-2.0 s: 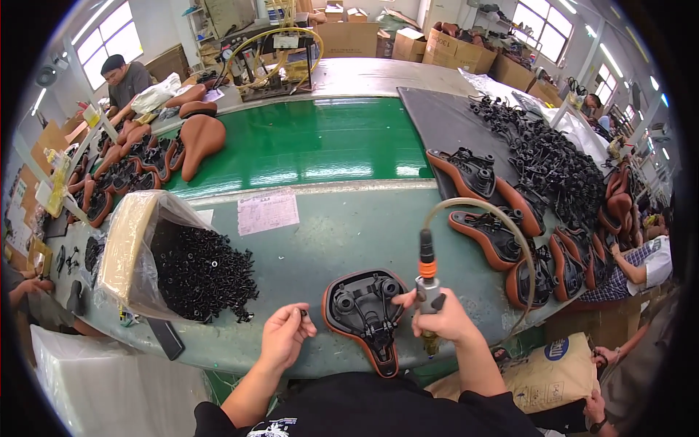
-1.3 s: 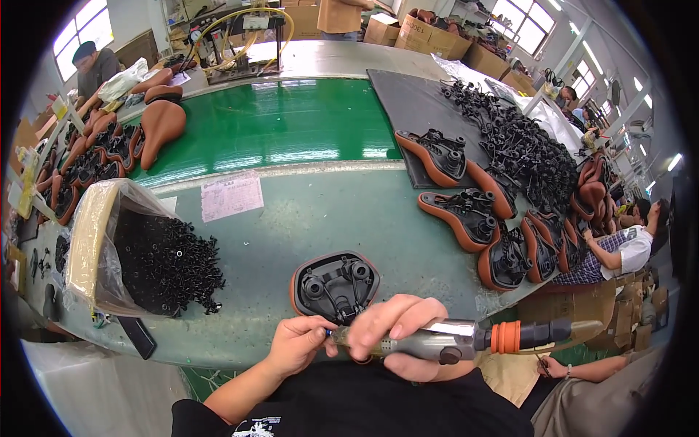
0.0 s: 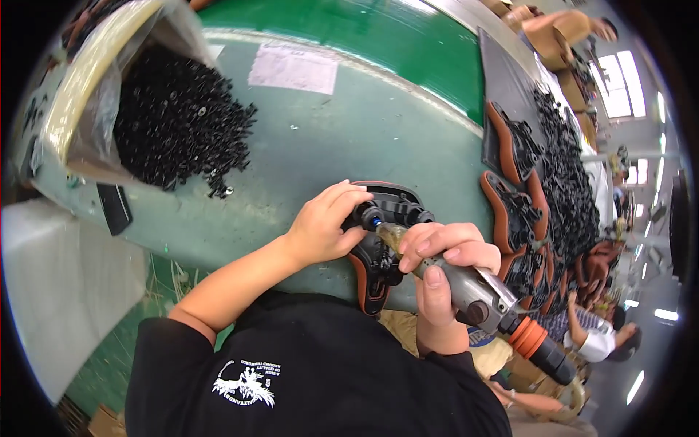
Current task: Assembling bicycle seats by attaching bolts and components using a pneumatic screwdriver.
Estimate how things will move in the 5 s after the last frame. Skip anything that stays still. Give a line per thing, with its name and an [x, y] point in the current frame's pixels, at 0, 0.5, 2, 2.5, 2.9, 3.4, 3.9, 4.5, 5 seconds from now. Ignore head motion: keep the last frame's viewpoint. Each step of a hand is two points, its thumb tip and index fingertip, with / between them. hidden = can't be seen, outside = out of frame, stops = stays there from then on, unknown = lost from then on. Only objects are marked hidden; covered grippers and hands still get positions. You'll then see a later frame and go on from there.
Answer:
pneumatic screwdriver with orange collar: [478, 297] [438, 287] [491, 312] [503, 342] [519, 346] [519, 326] [465, 267] [484, 240] [486, 74]
brown bicycle saddle with black underside: [382, 235] [365, 233] [440, 256] [440, 256] [440, 256] [405, 253] [391, 248] [406, 265] [324, 96]
small black screw: hidden hidden [249, 164] [351, 246] [367, 268] [482, 253] hidden hidden hidden
left hand: [360, 225]/[367, 194] [369, 229]/[369, 203] [244, 160]/[248, 156] [344, 247]/[354, 238] [368, 265]/[375, 261] [377, 227]/[402, 203] [384, 226]/[392, 203] [386, 221]/[403, 203] [288, 76]/[274, 66]
right hand: [425, 272]/[453, 255] [393, 263]/[419, 247] [457, 302]/[486, 292] [463, 334]/[496, 329] [477, 349]/[518, 316] [483, 296]/[511, 292] [434, 238]/[458, 231] [452, 224]/[475, 203] [475, 62]/[477, 60]

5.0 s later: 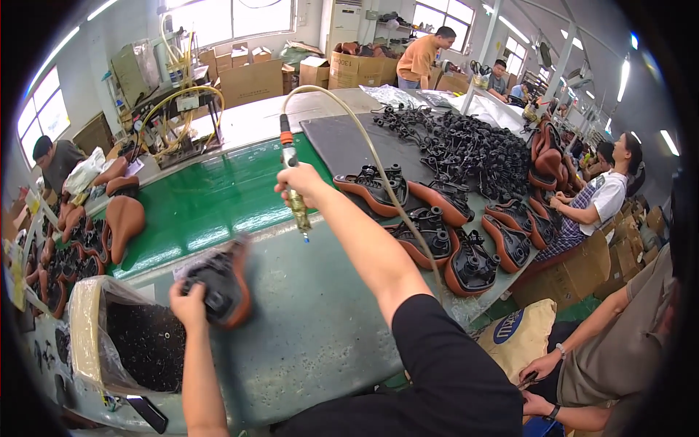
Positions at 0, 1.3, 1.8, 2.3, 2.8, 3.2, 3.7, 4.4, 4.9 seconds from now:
pneumatic screwdriver with orange collar: [292, 178] [344, 219] [354, 332] [402, 333] [380, 349] [379, 353] [368, 331] [311, 332] [295, 355]
brown bicycle saddle with black underside: [216, 287] [146, 240] stops
brown bicycle saddle with black underside: [374, 189] [350, 198] [310, 323] [308, 326] [308, 326] [308, 326] [306, 328] [300, 332] [301, 332]
small black screw: hidden hidden hidden [290, 371] [297, 372] [299, 369] [280, 329] hidden hidden
left hand: [196, 284]/[186, 281] [206, 363]/[201, 361] [210, 368]/[207, 365] [289, 374]/[287, 366] [295, 374]/[301, 366] [293, 367]/[305, 366] [295, 346]/[271, 315] [295, 340]/[276, 321] [295, 338]/[279, 322]
right hand: [277, 181]/[279, 176] [329, 224]/[333, 212] [354, 354]/[338, 345] [361, 355]/[364, 325] [337, 371]/[341, 353] [334, 378]/[338, 354] [334, 342]/[341, 316] [290, 336]/[293, 317] [287, 357]/[283, 340]

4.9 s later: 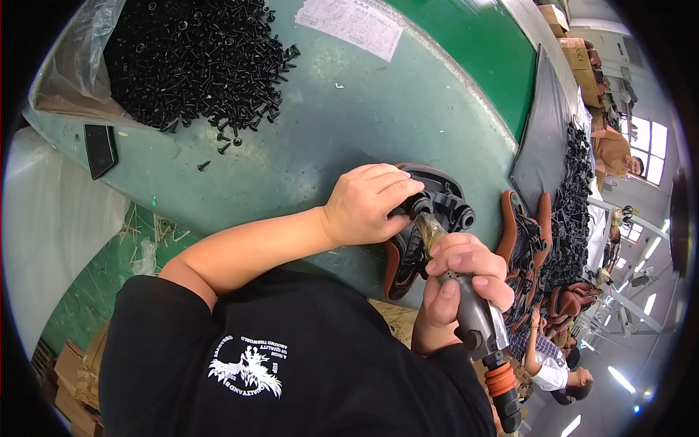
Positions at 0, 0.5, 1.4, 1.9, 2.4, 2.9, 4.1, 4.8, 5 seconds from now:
pneumatic screwdriver with orange collar: [476, 317] [475, 321] [481, 323] [449, 230] [456, 220] [520, 281] [543, 369] [531, 388] [535, 374]
brown bicycle saddle with black underside: [421, 222] [422, 222] [425, 221] [423, 249] [412, 240] [417, 256] [462, 260] [462, 260] [431, 241]
small black screw: hidden hidden hidden hidden hidden hidden [371, 199] [514, 325] [525, 300]
left hand: [399, 211]/[415, 187] [404, 208]/[415, 178] [405, 211]/[412, 184] [406, 197]/[406, 183] [392, 194]/[394, 158] [365, 216]/[370, 193] [361, 193]/[379, 183] [410, 283]/[439, 248] [403, 215]/[439, 180]
right hand: [445, 287]/[482, 284] [450, 291]/[485, 292] [440, 273]/[488, 272] [426, 214]/[445, 208] [426, 220]/[449, 197] [498, 266]/[541, 238] [516, 356]/[551, 359] [504, 386]/[528, 376] [518, 354]/[538, 349]

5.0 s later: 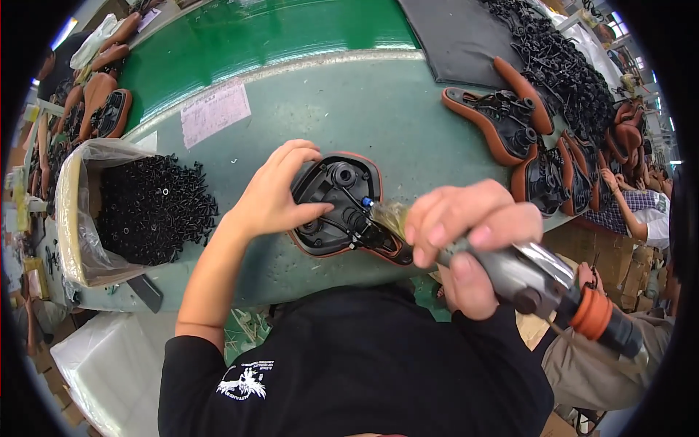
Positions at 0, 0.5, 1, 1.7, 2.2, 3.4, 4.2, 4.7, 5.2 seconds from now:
pneumatic screwdriver with orange collar: [519, 279] [456, 194] [375, 165] [513, 153] [450, 143] [509, 289] [455, 221] [381, 223] [358, 181]
brown bicycle saddle with black underside: [344, 208] [340, 212] [342, 220] [195, 80] [123, 85] stops
brown bicycle saddle with black underside: [496, 121] [496, 121] [496, 121] [496, 121] [433, 113] [352, 189] [362, 198] [364, 203] [362, 209]
small black screw: [360, 200] [347, 160] hidden hidden hidden hidden hidden hidden hidden
small black screw: hidden hidden hidden hidden hidden [342, 248] [306, 181] hidden hidden
left hand: [323, 205]/[318, 159] [340, 192]/[347, 165] [345, 184]/[344, 168] [180, 97]/[172, 97] [221, 214]/[214, 210] [336, 247]/[348, 240] [332, 194]/[321, 164] [342, 200]/[327, 172] [346, 194]/[328, 173]
right hand: [454, 264]/[482, 238] [383, 182]/[399, 157] [330, 166]/[329, 153] [485, 144]/[494, 137] [434, 148]/[437, 132] [433, 297]/[468, 268] [390, 212]/[414, 181] [344, 211]/[366, 187] [308, 183]/[317, 156]

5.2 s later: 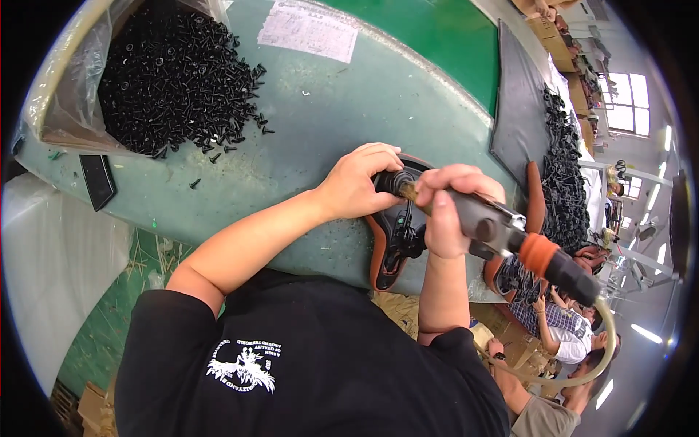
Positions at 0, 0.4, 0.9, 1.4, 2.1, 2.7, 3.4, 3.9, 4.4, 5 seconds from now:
pneumatic screwdriver with orange collar: [486, 224] [520, 303] [538, 324] [543, 347] [545, 322] [497, 254] [471, 209] [516, 258] [544, 197] [539, 191]
brown bicycle saddle with black underside: [399, 219] [398, 218] [398, 218] [398, 218] [405, 219] [393, 225] [389, 228] [337, 114] outside outside
brown bicycle saddle with black underside: [535, 197] [535, 197] [535, 197] [535, 197] [535, 197] [535, 197] [535, 197] [535, 197] [535, 197] [533, 211]
small black screw: hidden hidden hidden [427, 265] [514, 239] hidden hidden hidden hidden hidden
left hand: [396, 199]/[395, 172] [346, 225]/[344, 196] [256, 173]/[250, 170] [423, 269]/[432, 262] [400, 208]/[442, 173] [401, 208]/[416, 191] [404, 203]/[425, 187] [357, 93]/[369, 73] [230, 112]/[225, 103] [236, 125]/[237, 115]
right hand: [432, 191]/[460, 178] [494, 290]/[524, 273] [507, 317]/[537, 307] [512, 343]/[539, 337] [511, 298]/[544, 298] [468, 220]/[492, 215] [446, 193]/[465, 184] [505, 242]/[515, 237] [543, 186]/[548, 185] [538, 180]/[542, 180]

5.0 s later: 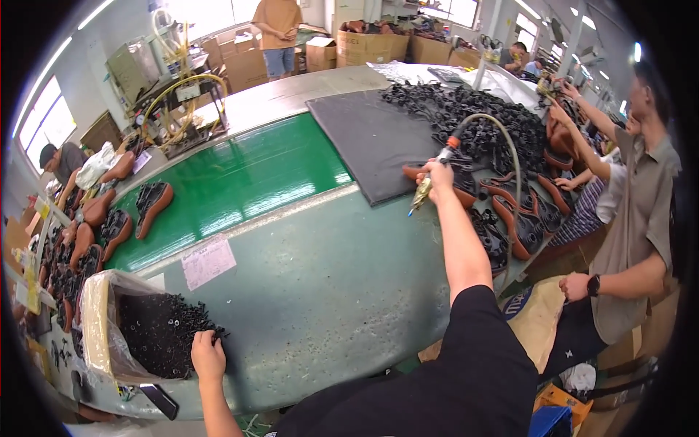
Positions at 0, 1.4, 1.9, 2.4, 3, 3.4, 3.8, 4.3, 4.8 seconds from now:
pneumatic screwdriver with orange collar: [436, 169] [381, 362] [371, 382] [401, 386] [403, 367] [369, 352] [328, 368] [309, 372] [324, 372]
brown bicycle saddle with black underside: [450, 186] [321, 337] [321, 337] [321, 337] [321, 337] [328, 338] [332, 337] [338, 332] [341, 332]
small black screw: hidden [307, 374] [315, 386] [326, 390] [305, 368] [289, 357] [269, 365] hidden hidden
left hand: [215, 341]/[211, 336] [301, 378]/[303, 371] [313, 391]/[313, 380] [325, 395]/[324, 386] [303, 362]/[277, 344] [310, 353]/[288, 339] [304, 352]/[282, 337] [312, 352]/[293, 337] [316, 351]/[296, 337]
right hand: [424, 166]/[429, 160] [343, 383]/[337, 364] [351, 397]/[350, 379] [376, 400]/[378, 383] [380, 385]/[385, 364] [357, 363]/[352, 342] [322, 367]/[309, 349] [307, 368]/[289, 349] [319, 368]/[311, 345]

